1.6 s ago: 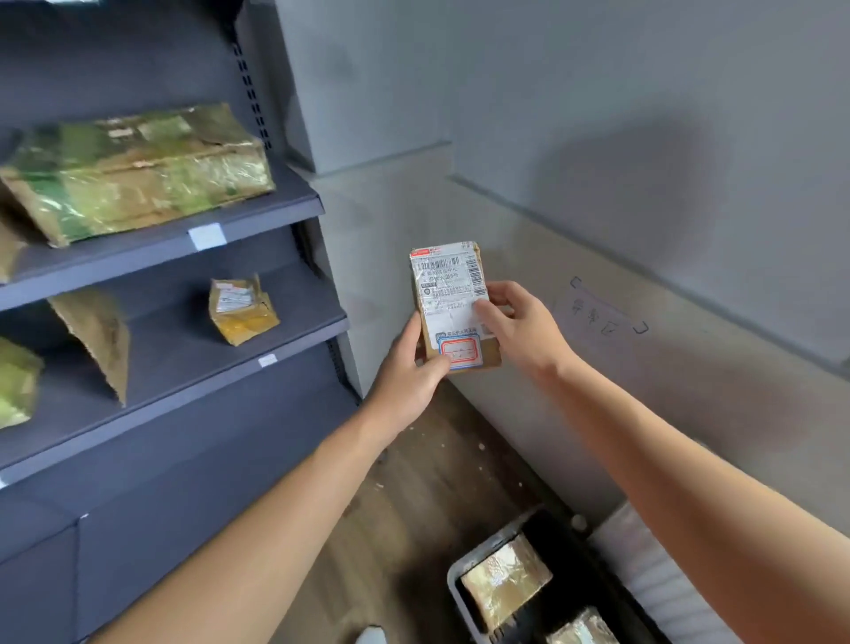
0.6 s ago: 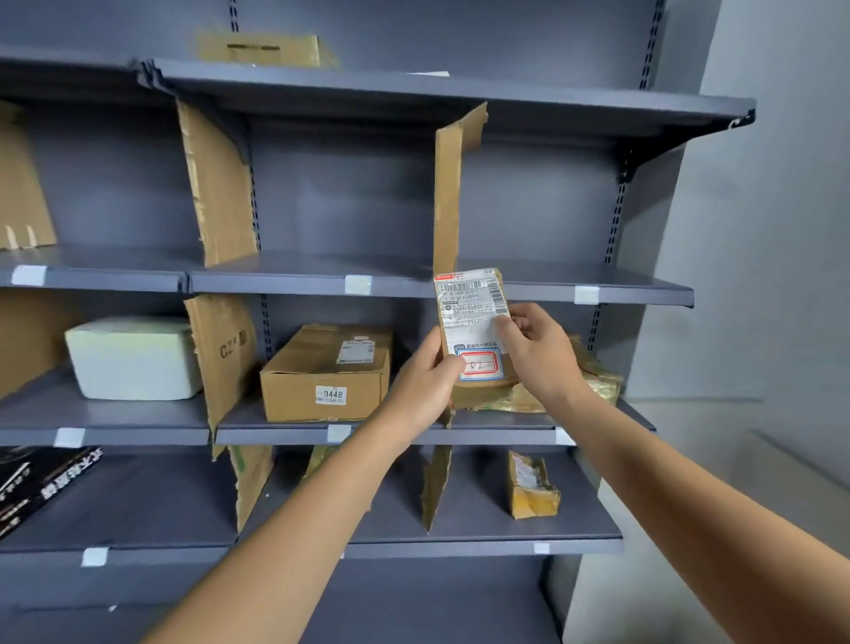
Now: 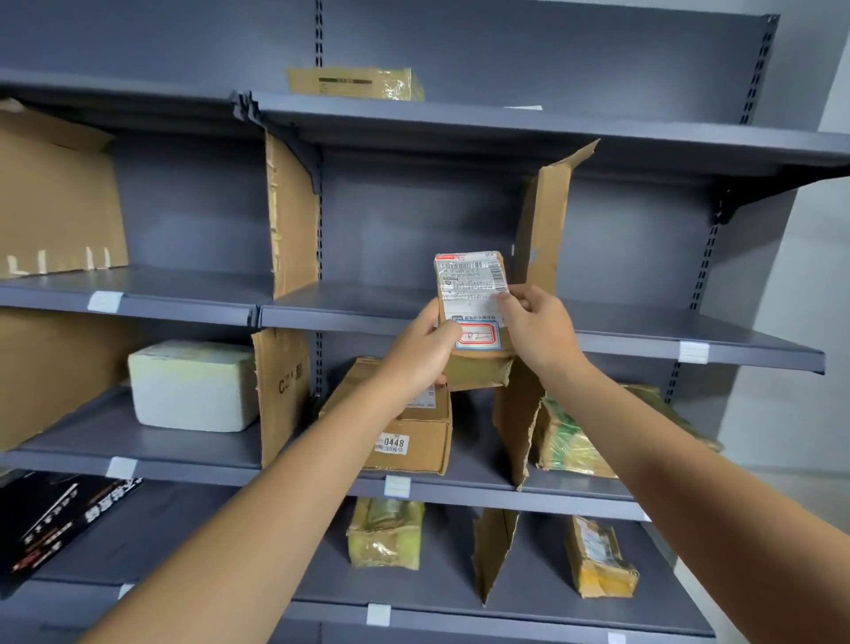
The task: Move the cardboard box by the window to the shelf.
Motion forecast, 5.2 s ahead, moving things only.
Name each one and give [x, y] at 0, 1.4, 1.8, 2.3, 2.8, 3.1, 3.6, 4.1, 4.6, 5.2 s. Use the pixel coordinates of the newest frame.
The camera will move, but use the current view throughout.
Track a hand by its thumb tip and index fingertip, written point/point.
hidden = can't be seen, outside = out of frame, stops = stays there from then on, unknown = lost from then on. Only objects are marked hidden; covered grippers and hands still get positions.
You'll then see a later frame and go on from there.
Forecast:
small taped cardboard box with white label: [474, 316] [416, 273] [414, 271] [414, 271] hidden hidden hidden hidden hidden hidden
left hand: [457, 320]/[467, 293] [401, 276]/[397, 267] [413, 258]/[400, 227] [613, 332]/[623, 309] outside outside unknown
right hand: [502, 285]/[498, 285] [424, 262]/[431, 274] [448, 260]/[443, 268] [668, 333]/[643, 333] outside unknown

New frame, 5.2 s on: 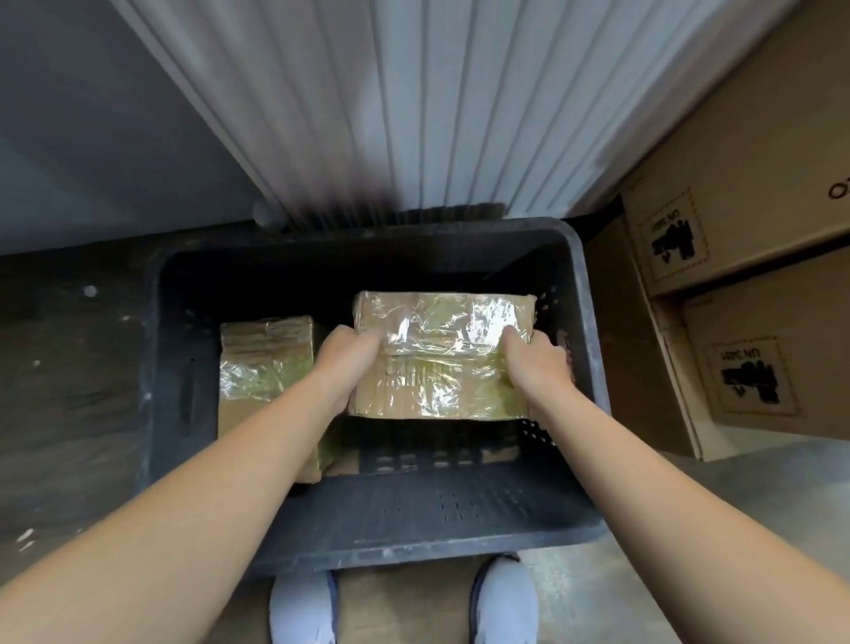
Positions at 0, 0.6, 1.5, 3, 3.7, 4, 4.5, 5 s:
large cardboard box with yellowish tape: [442, 356] [377, 326] [296, 238] outside hidden hidden hidden hidden
left hand: [384, 330]/[378, 340] [236, 367]/[247, 362] outside/[74, 302] unknown
right hand: [511, 325]/[533, 333] [526, 205]/[535, 302] [521, 356]/[548, 205] unknown

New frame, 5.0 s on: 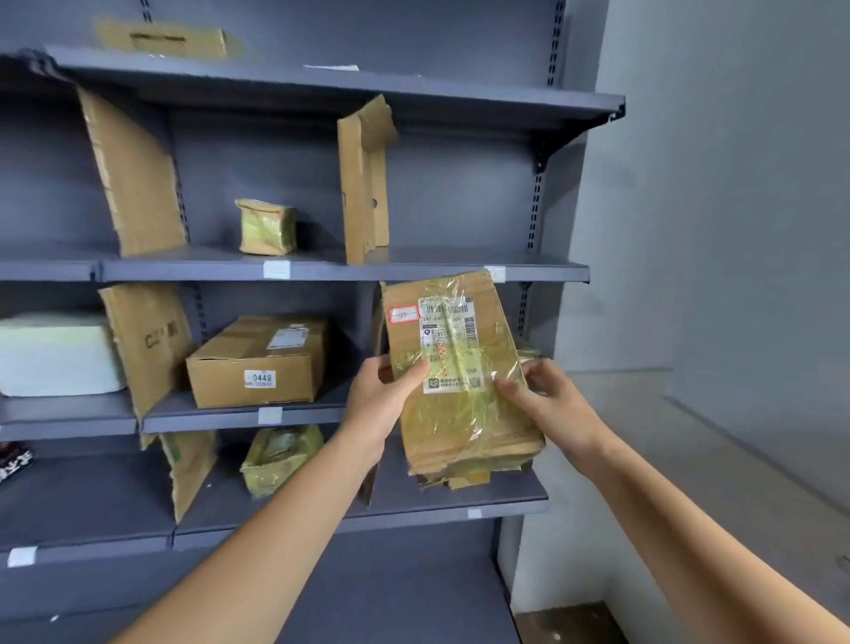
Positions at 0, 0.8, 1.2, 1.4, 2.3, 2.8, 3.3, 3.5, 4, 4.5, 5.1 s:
large cardboard box with yellowish tape: [458, 373] [260, 310] [151, 303] [64, 305] outside outside outside outside outside outside outside
left hand: [432, 360]/[411, 357] [98, 257]/[126, 258] outside outside unknown
right hand: [492, 376]/[512, 386] [205, 255]/[238, 274] [81, 237]/[119, 255] [1, 224]/[39, 252] outside outside outside outside outside outside outside

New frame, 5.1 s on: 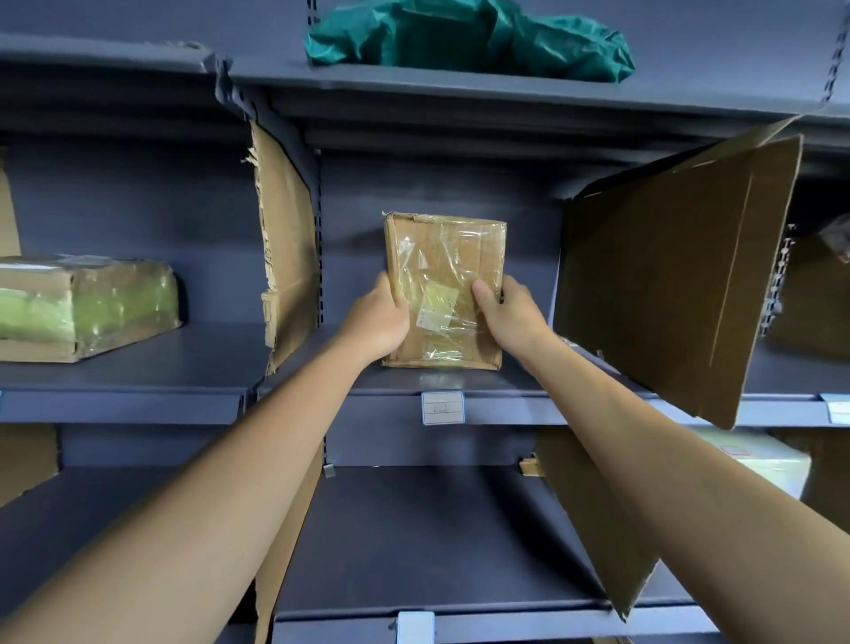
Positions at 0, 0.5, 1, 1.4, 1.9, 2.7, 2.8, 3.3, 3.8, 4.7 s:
left hand: [398, 295]/[389, 275] [491, 319]/[493, 288] outside unknown
right hand: [474, 275]/[480, 280] [577, 305]/[557, 313] outside unknown

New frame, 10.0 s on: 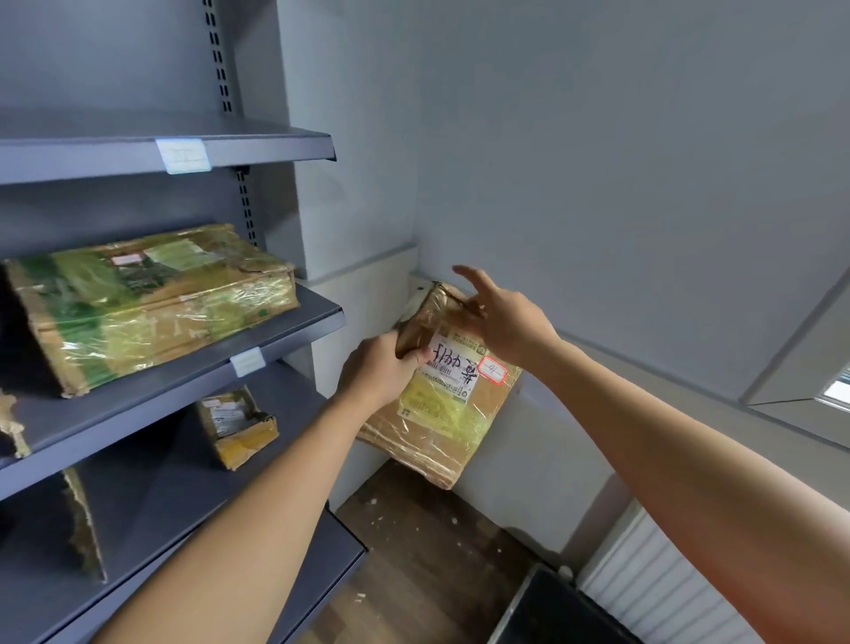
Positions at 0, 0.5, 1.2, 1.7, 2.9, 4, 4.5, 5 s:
taped cardboard box with handwritten label: [440, 386] [442, 362] [397, 367] [227, 251] [162, 62] [91, 64] [129, 67] [129, 67]
left hand: [429, 345]/[415, 348] [423, 326]/[412, 352] [375, 342]/[361, 366] [132, 259]/[61, 253] outside outside [140, 59]/[126, 18] [404, 196]/[409, 176]
right hand: [454, 307]/[455, 265] [502, 311]/[512, 274] [462, 313]/[462, 323] [301, 206]/[319, 186] outside [129, 18]/[138, 27] [183, 60]/[194, 101] [458, 182]/[438, 191]

